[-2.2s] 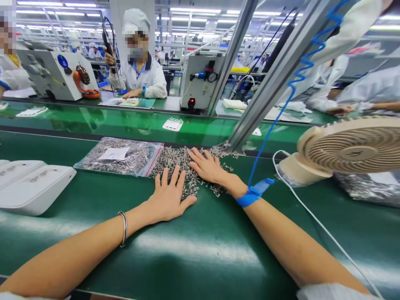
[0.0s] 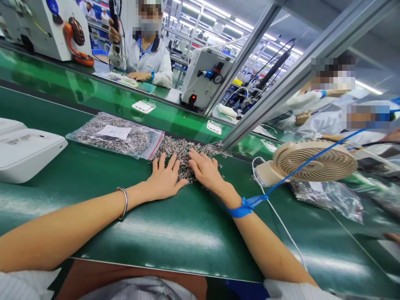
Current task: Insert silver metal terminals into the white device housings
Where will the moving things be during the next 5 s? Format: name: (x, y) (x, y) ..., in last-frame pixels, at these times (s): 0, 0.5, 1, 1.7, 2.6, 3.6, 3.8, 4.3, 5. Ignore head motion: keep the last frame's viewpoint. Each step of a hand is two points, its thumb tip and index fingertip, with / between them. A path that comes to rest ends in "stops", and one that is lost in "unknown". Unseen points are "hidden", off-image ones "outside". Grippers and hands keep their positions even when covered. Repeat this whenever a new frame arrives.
white device housing: hidden hidden hidden (320, 240) (320, 240) (219, 231) (201, 230) (150, 238) (199, 231)
left hand: (186, 179)/(179, 160) (197, 217)/(192, 204) (210, 292)/(216, 280) (205, 297)/(208, 281) (189, 165)/(192, 176) unknown
right hand: (191, 161)/(187, 153) (232, 165)/(227, 166) (230, 160)/(228, 155) (234, 159)/(228, 164) (206, 182)/(209, 179) unknown

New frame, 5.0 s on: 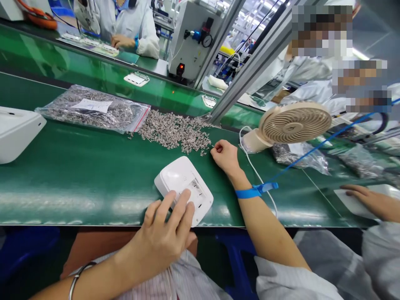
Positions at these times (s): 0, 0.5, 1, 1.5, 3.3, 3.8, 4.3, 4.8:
white device housing: (184, 190) (162, 187) (162, 188) (161, 186) (136, 178) (51, 141) stops
white device housing: hidden hidden (277, 177) (277, 177) (277, 177) (278, 169) (282, 168) (162, 194)
left hand: (193, 229)/(192, 204) (189, 202)/(177, 192) (195, 202)/(183, 189) (197, 206)/(183, 189) (161, 185)/(157, 173) (142, 185)/(140, 160) (152, 196)/(155, 171) (172, 214)/(169, 201)
right hand: (215, 150)/(213, 150) (206, 151)/(205, 147) (187, 164)/(189, 164) (181, 174)/(179, 178) (239, 159)/(253, 151) (266, 176)/(279, 171) (274, 175)/(279, 169) (219, 166)/(210, 161)

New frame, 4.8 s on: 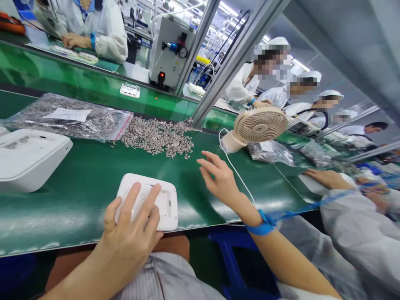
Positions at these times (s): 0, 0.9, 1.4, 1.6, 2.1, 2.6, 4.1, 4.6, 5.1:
white device housing: (148, 203) (148, 197) (146, 191) (146, 191) (146, 190) (146, 191) hidden (55, 164) (55, 164)
white device housing: hidden (250, 181) (250, 181) (250, 181) (250, 181) (250, 181) (270, 177) (200, 183) (151, 200)
left hand: (160, 222)/(156, 208) (173, 220)/(164, 204) (174, 211)/(165, 193) (179, 208)/(167, 194) stops
right hand: (202, 169)/(194, 164) (193, 139)/(193, 137) (167, 163)/(166, 165) (166, 173)/(167, 178) (168, 178)/(165, 183) (173, 183)/(164, 183) (260, 173)/(283, 173) (203, 207)/(213, 173) (197, 132)/(197, 131)

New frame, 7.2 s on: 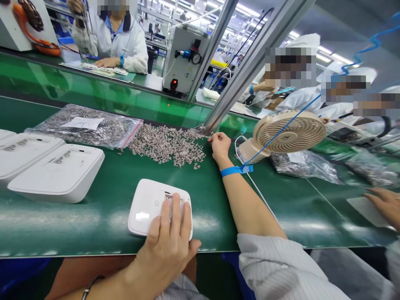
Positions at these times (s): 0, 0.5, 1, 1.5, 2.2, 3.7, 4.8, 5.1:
white device housing: (159, 210) (159, 209) (159, 209) (159, 210) (157, 210) (154, 211) (55, 187) (67, 184)
white device housing: (370, 210) (370, 210) (370, 210) (370, 210) (370, 210) (370, 210) (295, 202) (272, 203)
left hand: (197, 236)/(189, 203) (196, 237)/(188, 205) (197, 238)/(189, 205) (192, 235)/(188, 205) (189, 234)/(180, 210) (181, 240)/(181, 211) (106, 171)/(102, 171) (161, 206)/(167, 179)
right hand: (213, 136)/(208, 138) (214, 136)/(211, 138) (207, 135)/(207, 138) (208, 134)/(209, 138) (181, 199)/(175, 204) (176, 196)/(178, 204) (282, 195)/(296, 192) unknown

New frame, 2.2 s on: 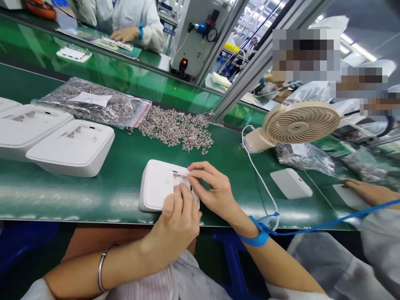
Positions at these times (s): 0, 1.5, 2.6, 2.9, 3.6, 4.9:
white device housing: (169, 187) (167, 187) (70, 158) (79, 157) stops
white device housing: (291, 183) (291, 183) (293, 188) (272, 187) (182, 184) (155, 174)
left hand: (197, 209)/(190, 188) (191, 214)/(191, 189) (118, 147)/(114, 148) (172, 184)/(179, 159) (184, 204)/(174, 188) (184, 191)/(178, 174)
right hand: (192, 178)/(186, 182) (187, 176)/(189, 182) (282, 181)/(295, 180) unknown

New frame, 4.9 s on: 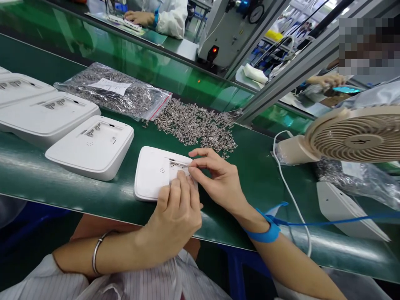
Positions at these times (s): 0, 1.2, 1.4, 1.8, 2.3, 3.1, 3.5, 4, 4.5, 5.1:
white device housing: (165, 175) (165, 176) (164, 175) (164, 176) (139, 186) (141, 165) (119, 141) (94, 126) stops
white device housing: (347, 213) (347, 213) (347, 213) (347, 213) (347, 213) (249, 203) (196, 198) (173, 198) (177, 196) (180, 181)
left hand: (195, 198)/(192, 177) (192, 198)/(190, 176) (190, 198)/(190, 175) (191, 202)/(190, 177) (170, 185)/(169, 168) (158, 182)/(168, 163) (151, 157)/(143, 137) (157, 216)/(160, 187) (195, 240)/(200, 205) (206, 222)/(200, 192)
right hand: (192, 167)/(189, 172) (194, 173)/(183, 171) (194, 173)/(183, 169) (191, 167)/(192, 172) (250, 153)/(258, 149) unknown

